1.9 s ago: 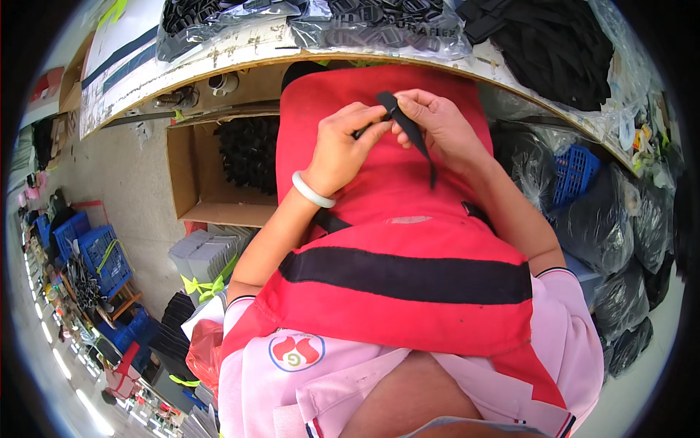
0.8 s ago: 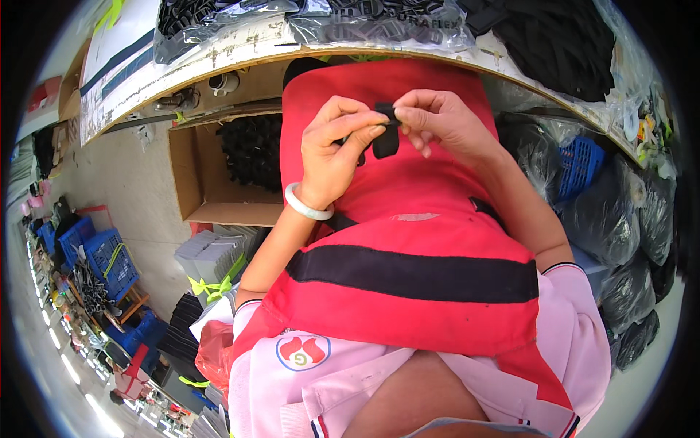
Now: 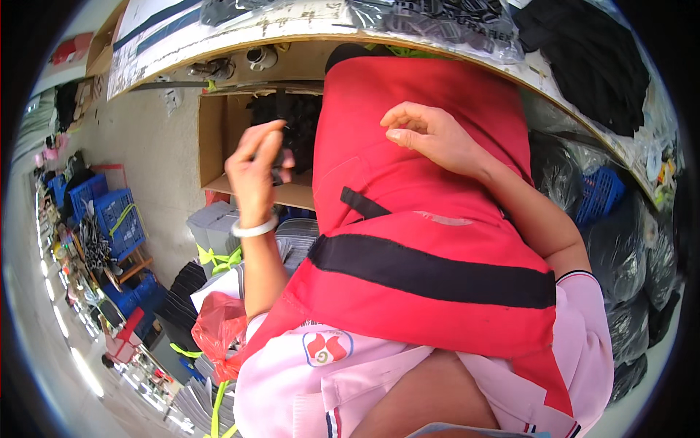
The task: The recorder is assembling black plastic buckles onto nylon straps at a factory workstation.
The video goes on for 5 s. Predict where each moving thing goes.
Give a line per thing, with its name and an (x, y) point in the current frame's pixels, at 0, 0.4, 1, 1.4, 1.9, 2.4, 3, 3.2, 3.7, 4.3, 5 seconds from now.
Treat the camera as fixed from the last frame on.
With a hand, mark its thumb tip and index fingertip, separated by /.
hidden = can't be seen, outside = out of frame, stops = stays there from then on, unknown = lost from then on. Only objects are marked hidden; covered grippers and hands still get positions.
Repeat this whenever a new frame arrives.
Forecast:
handful of black plastic buckles: (280, 164) (390, 145) (394, 151) (386, 153) (383, 141) (391, 148) (398, 143) (408, 139) (394, 119) (395, 149) (391, 121)
black plastic buckle: hidden hidden hidden (410, 130) (398, 115) (407, 126) (421, 104) (433, 100) (429, 97) (422, 108) (423, 100)
black nylon strap: hidden hidden hidden hidden hidden hidden (571, 61) (482, 142) (464, 151) (449, 149) (458, 141)
left hand: (287, 134)/(291, 125) (380, 99)/(404, 111) (391, 108)/(407, 116) (402, 127)/(409, 115) (389, 108)/(398, 109) (401, 115)/(411, 122) (414, 110)/(419, 113) (426, 103)/(431, 104) (421, 110)/(423, 100) (416, 114)/(420, 108) (419, 114)/(421, 106)
right hand: (390, 134)/(385, 129) (402, 134)/(401, 138) (404, 142)/(401, 146) (424, 128)/(416, 130) (547, 60)/(546, 52) (554, 74)/(562, 63) (567, 51)/(564, 37) (467, 98)/(464, 97) (446, 103)/(441, 112) (436, 110)/(434, 108) (440, 97)/(436, 108)

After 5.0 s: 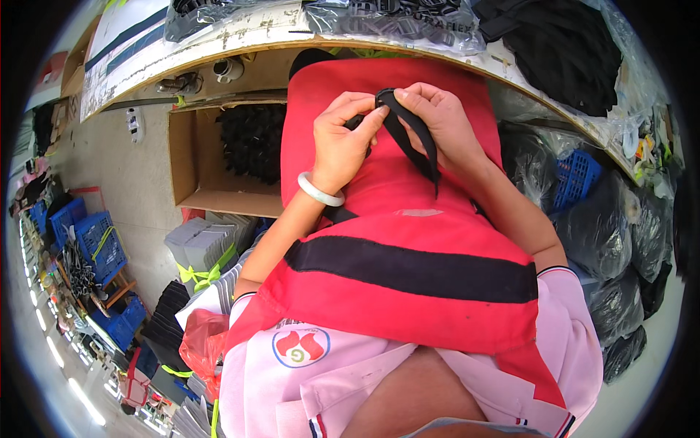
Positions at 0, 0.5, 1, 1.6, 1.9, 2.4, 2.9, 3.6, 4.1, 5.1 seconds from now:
handful of black plastic buckles: (354, 123) (342, 141) (368, 167) (359, 145) (364, 147) (343, 127) (337, 132) (343, 149) (352, 172) (340, 165)
black plastic buckle: (385, 99) (394, 91) (390, 104) (377, 96) (382, 100) (378, 105) (373, 117) (389, 132) (393, 150) hidden
black nylon strap: (423, 137) (429, 124) (422, 130) (397, 111) (393, 125) (378, 116) (366, 105) (385, 128) (384, 133) hidden
black nylon strap: (405, 145) (393, 133) (403, 161) (400, 146) (399, 143) hidden hidden hidden hidden (357, 136)
left hand: (383, 113)/(384, 105) (365, 115)/(369, 105) (397, 143)/(405, 134) (376, 103)/(382, 106) (376, 111)/(379, 101) (373, 116)/(376, 100) (367, 128)/(368, 112) (373, 141)/(378, 137) (380, 141)/(384, 141) (349, 128)/(326, 91)
right hand: (403, 94)/(399, 105) (406, 85)/(394, 88) (400, 103)/(392, 103) (402, 100)/(396, 98) (393, 110)/(399, 118) (389, 108)/(384, 102) (384, 123)/(374, 112) (392, 114)/(389, 111) (383, 119)/(387, 115) (359, 133)/(361, 136)

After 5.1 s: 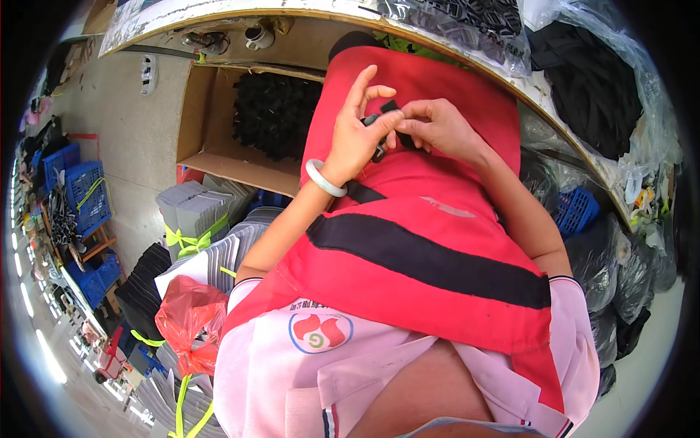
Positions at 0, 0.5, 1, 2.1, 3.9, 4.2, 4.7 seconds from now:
handful of black plastic buckles: (376, 148) (369, 142) (371, 121) (377, 107) (371, 119) (368, 121) (364, 125)
black nylon strap: (398, 124) (413, 106) (432, 102) (427, 123) (413, 120) (400, 114) hidden
black plastic buckle: hidden hidden (389, 84) (406, 90) (420, 115) (405, 126) hidden
left hand: (396, 114)/(378, 73) (381, 96)/(403, 115) (377, 85)/(391, 92) (396, 102)/(396, 90) (409, 119)/(414, 108) (388, 130)/(395, 121) (391, 138)/(389, 74)
right hand: (401, 121)/(399, 125) (413, 116)/(410, 108) (434, 87)/(427, 94) (422, 91)/(417, 98) (428, 95)/(424, 101) (410, 95)/(411, 93) (383, 129)/(380, 128)

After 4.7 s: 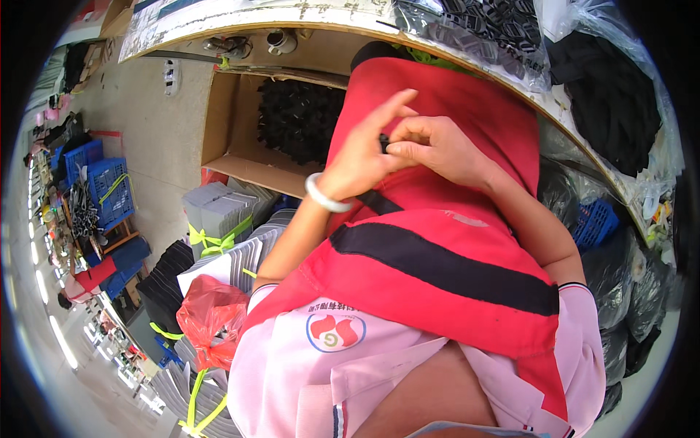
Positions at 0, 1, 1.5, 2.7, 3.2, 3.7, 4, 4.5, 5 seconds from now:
handful of black plastic buckles: (384, 142) (408, 144) (438, 154) (431, 115) (425, 130) (426, 123) (417, 116) hidden hidden
black plastic buckle: hidden (437, 141) (461, 139) (468, 100) (457, 105) (455, 106) (457, 108) (447, 127) (449, 138)
black nylon strap: hidden hidden hidden (496, 155) (476, 138) (459, 129) (456, 122) (441, 140) (442, 145)
left hand: (410, 156)/(409, 92) (429, 138)/(436, 134) (460, 142)/(457, 152) (460, 113)/(465, 103) (448, 111)/(455, 111) (447, 103)/(451, 99) (452, 117)/(456, 105) (443, 134)/(450, 122) (438, 141)/(446, 131)
right hand: (402, 146)/(400, 145) (447, 144)/(451, 143) (539, 106)/(540, 103) (482, 114)/(474, 123) (472, 105)/(461, 102) (465, 124)/(468, 133) (473, 109)/(469, 117) (465, 134)/(457, 139) (463, 131)/(456, 137)

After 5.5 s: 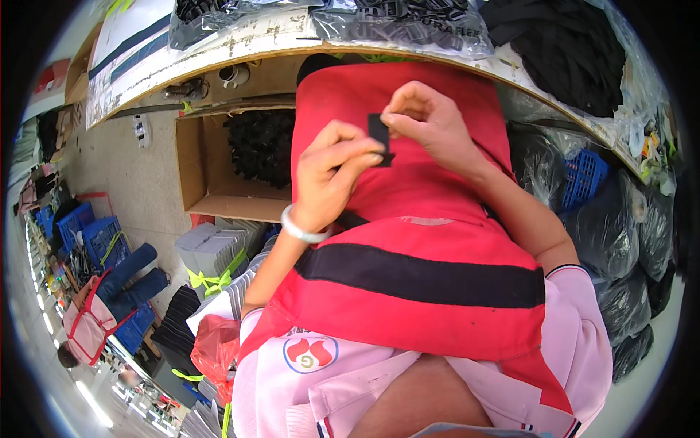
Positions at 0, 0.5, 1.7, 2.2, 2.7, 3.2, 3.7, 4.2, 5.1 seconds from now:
black plastic buckle: hidden (338, 148) (385, 128) (388, 127) (397, 128) (437, 116) (425, 135) (397, 100) (396, 105)
black nylon strap: hidden hidden hidden hidden (525, 41) (420, 85) (452, 124) (443, 152) (428, 145)
black nylon strap: hidden hidden hidden hidden hidden hidden (407, 104) (374, 136) (372, 103)
left hand: (371, 160)/(377, 148) (343, 158)/(339, 119) (377, 121)/(382, 136) (380, 122)/(385, 134) (391, 123)/(397, 133) (428, 126)/(432, 118) (418, 141)/(425, 129) (394, 113)/(398, 104) (387, 122)/(390, 105)
right hand: (387, 120)/(391, 114) (370, 144)/(365, 141) (513, 33)/(511, 25) (506, 44)/(506, 28) (520, 37)/(523, 31) (435, 88)/(429, 88) (429, 103)/(422, 111) (423, 112)/(418, 122) (418, 96)/(405, 101)

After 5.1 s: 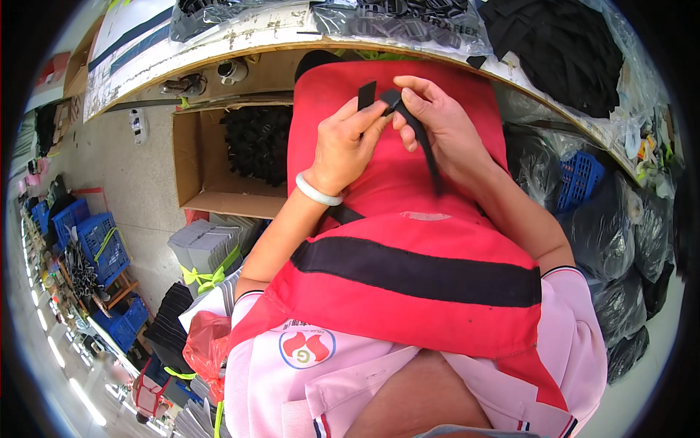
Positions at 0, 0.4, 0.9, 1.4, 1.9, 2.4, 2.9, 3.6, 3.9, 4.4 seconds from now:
black plastic buckle: (390, 101) (386, 105) (390, 102) (389, 128) (392, 133) hidden hidden hidden hidden hidden
black nylon strap: (422, 140) (417, 152) (400, 121) (387, 132) (391, 134) hidden hidden hidden hidden hidden
black nylon strap: (366, 99) (367, 141) (358, 120) (349, 121) (350, 131) (340, 144) (379, 103) (377, 131) (377, 115) (388, 135)
black plastic buckle: hidden hidden hidden hidden hidden hidden (325, 134) (351, 132) (355, 104) (366, 103)
left hand: (382, 118)/(384, 101) (375, 104)/(386, 102) (380, 110)/(379, 98) (376, 133)/(381, 122) (376, 141)/(380, 131) (356, 146)/(364, 139) (316, 121)/(330, 104) (370, 133)/(343, 93) (361, 115)/(363, 105) (368, 118)/(367, 110)
right hand: (412, 92)/(400, 97) (399, 109)/(394, 103) (401, 110)/(409, 117) (402, 117)/(398, 121) (403, 110)/(404, 109) (317, 77)/(311, 58) (375, 101)/(374, 103) (368, 126)/(367, 127) (374, 104)/(372, 105) (381, 99)/(381, 109)

